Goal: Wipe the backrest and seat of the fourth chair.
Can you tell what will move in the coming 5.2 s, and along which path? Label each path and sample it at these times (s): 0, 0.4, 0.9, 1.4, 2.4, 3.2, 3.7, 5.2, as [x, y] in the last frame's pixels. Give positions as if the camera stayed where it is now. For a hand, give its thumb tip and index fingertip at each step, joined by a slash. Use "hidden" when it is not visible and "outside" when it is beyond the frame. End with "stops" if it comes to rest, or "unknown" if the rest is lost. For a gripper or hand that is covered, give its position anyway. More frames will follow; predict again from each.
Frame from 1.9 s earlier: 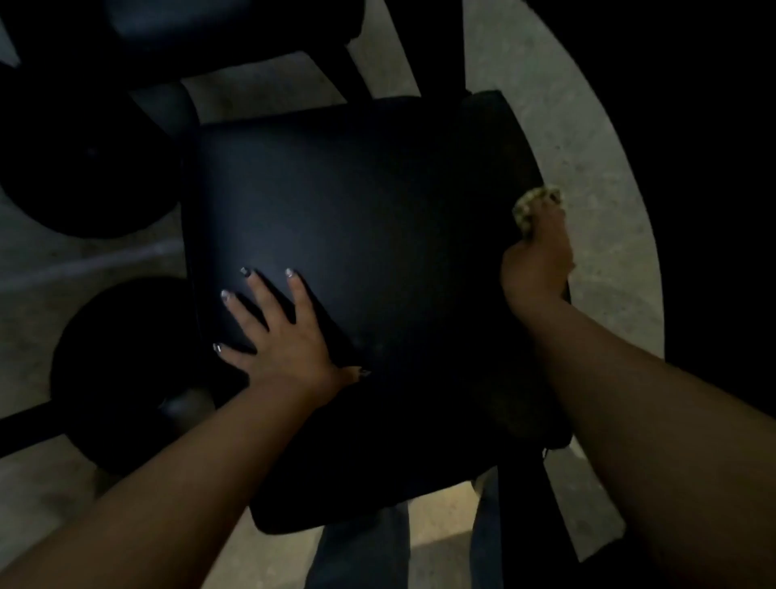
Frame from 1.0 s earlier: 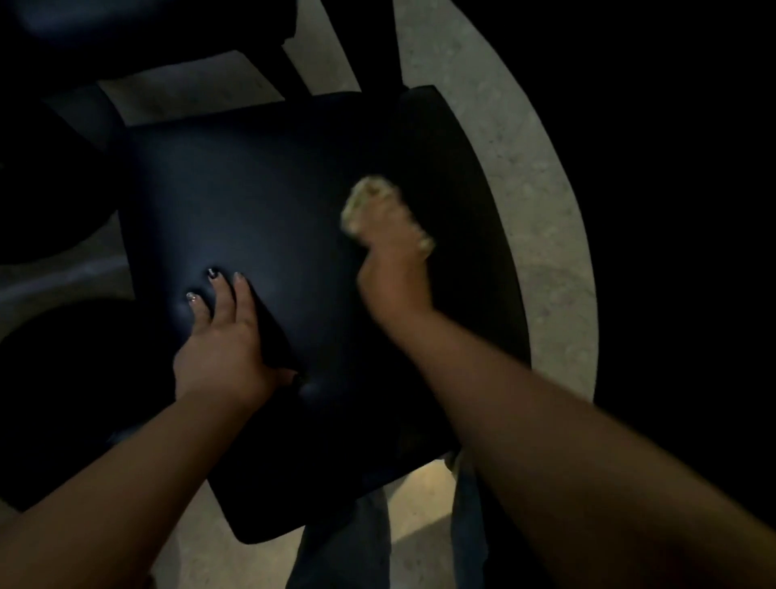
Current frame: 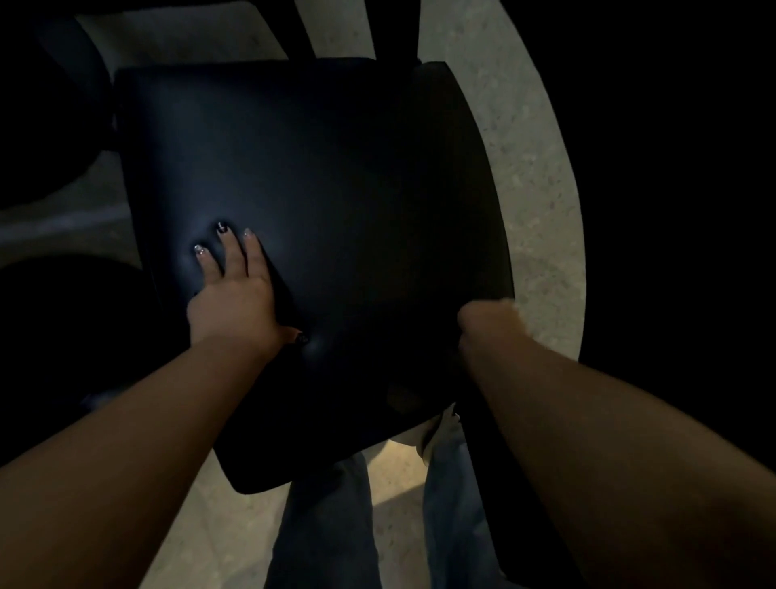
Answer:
green and cream checkered cloth: [518, 312] [424, 292] [492, 228] [486, 180] [324, 203] [377, 206] [330, 250] [131, 132]
left hand: [306, 333]/[245, 224] [304, 332]/[247, 226] [304, 333]/[244, 226] [302, 334]/[244, 229] [300, 332]/[242, 230] [303, 327]/[218, 238] [298, 331]/[215, 257] [231, 355]/[168, 343]
right hand: [471, 304]/[475, 305] [392, 317]/[423, 283] [464, 264]/[492, 221] [476, 207]/[492, 176] [355, 239]/[322, 210] [381, 263]/[363, 225] [351, 299]/[323, 265] [146, 176]/[133, 170]

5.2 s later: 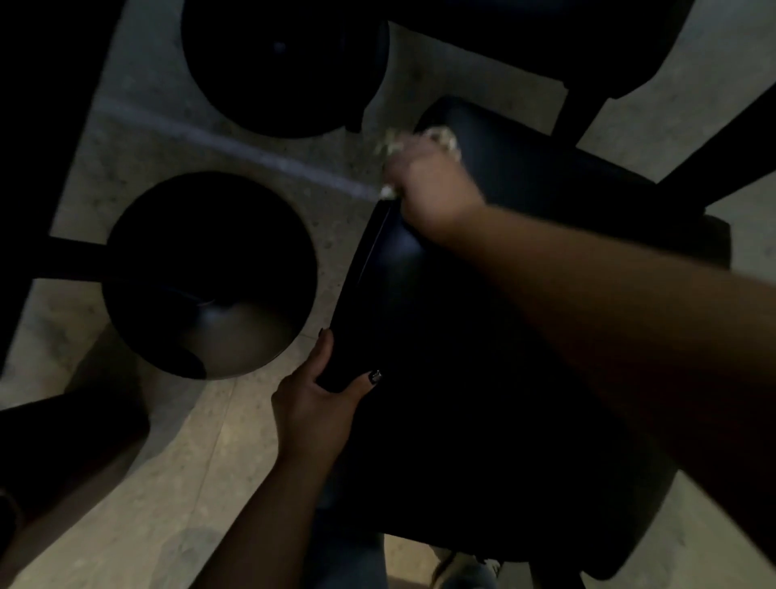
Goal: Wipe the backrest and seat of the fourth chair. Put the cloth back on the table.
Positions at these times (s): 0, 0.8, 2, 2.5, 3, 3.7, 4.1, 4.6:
green and cream checkered cloth: [422, 145] hidden hidden hidden hidden hidden outside outside
black padded chair with curved backrest: [515, 346] [515, 346] [515, 346] [515, 346] [515, 346] [515, 346] [515, 346] [540, 380]
left hand: [377, 373]/[330, 325] outside unknown

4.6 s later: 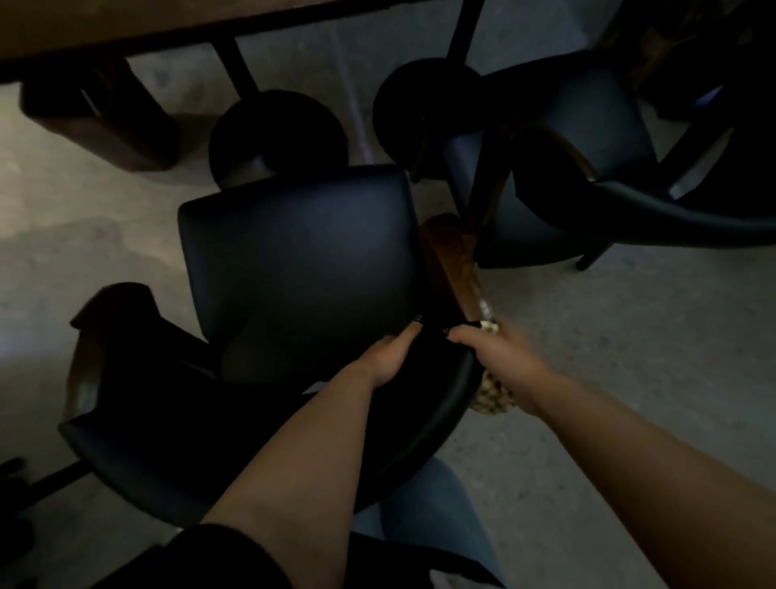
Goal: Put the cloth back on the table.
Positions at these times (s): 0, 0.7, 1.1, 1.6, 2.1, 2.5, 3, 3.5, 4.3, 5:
green and cream checkered cloth: [489, 386] [458, 288] [452, 276] [577, 172] hidden hidden hidden hidden hidden outside
black padded chair with curved backrest: [303, 298] [289, 243] [287, 225] [243, 205] [243, 205] [243, 205] [243, 205] [243, 205] hidden hidden
left hand: [425, 314]/[416, 343] [402, 231]/[398, 269] [388, 239]/[386, 267] [554, 92]/[575, 60] unknown
right hand: [444, 334]/[450, 326] [420, 235]/[422, 230] [408, 209]/[423, 220] [617, 65]/[628, 33] unknown

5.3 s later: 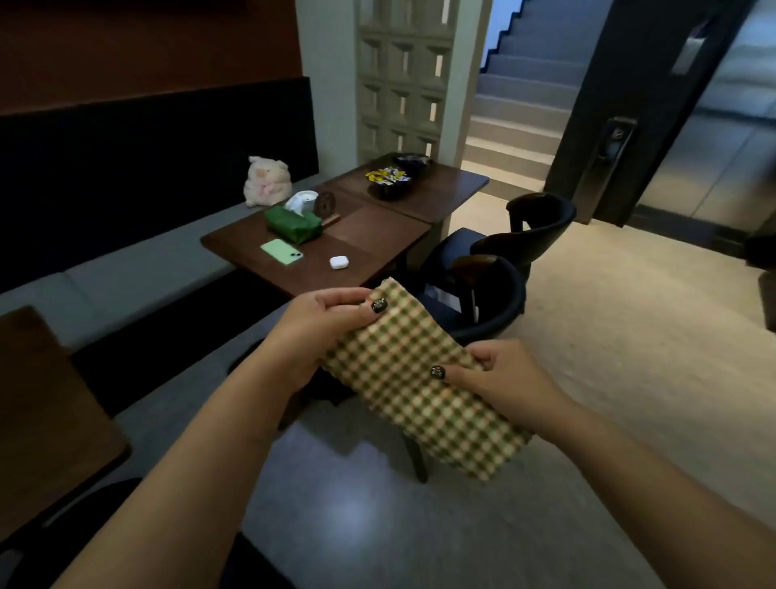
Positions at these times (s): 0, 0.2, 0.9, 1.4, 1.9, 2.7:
green and cream checkered cloth: [418, 379] [477, 305] [564, 210] [555, 180] [535, 162] [462, 181]
left hand: [377, 308]/[378, 293] [433, 250]/[429, 236] [518, 191]/[523, 189] [521, 165]/[521, 168] [512, 155]/[511, 159] [458, 186]/[448, 177]
right hand: [431, 366]/[449, 379] [508, 308]/[507, 318] [607, 197]/[600, 198] [583, 166]/[580, 169] [544, 143]/[543, 147] [469, 179]/[463, 174]

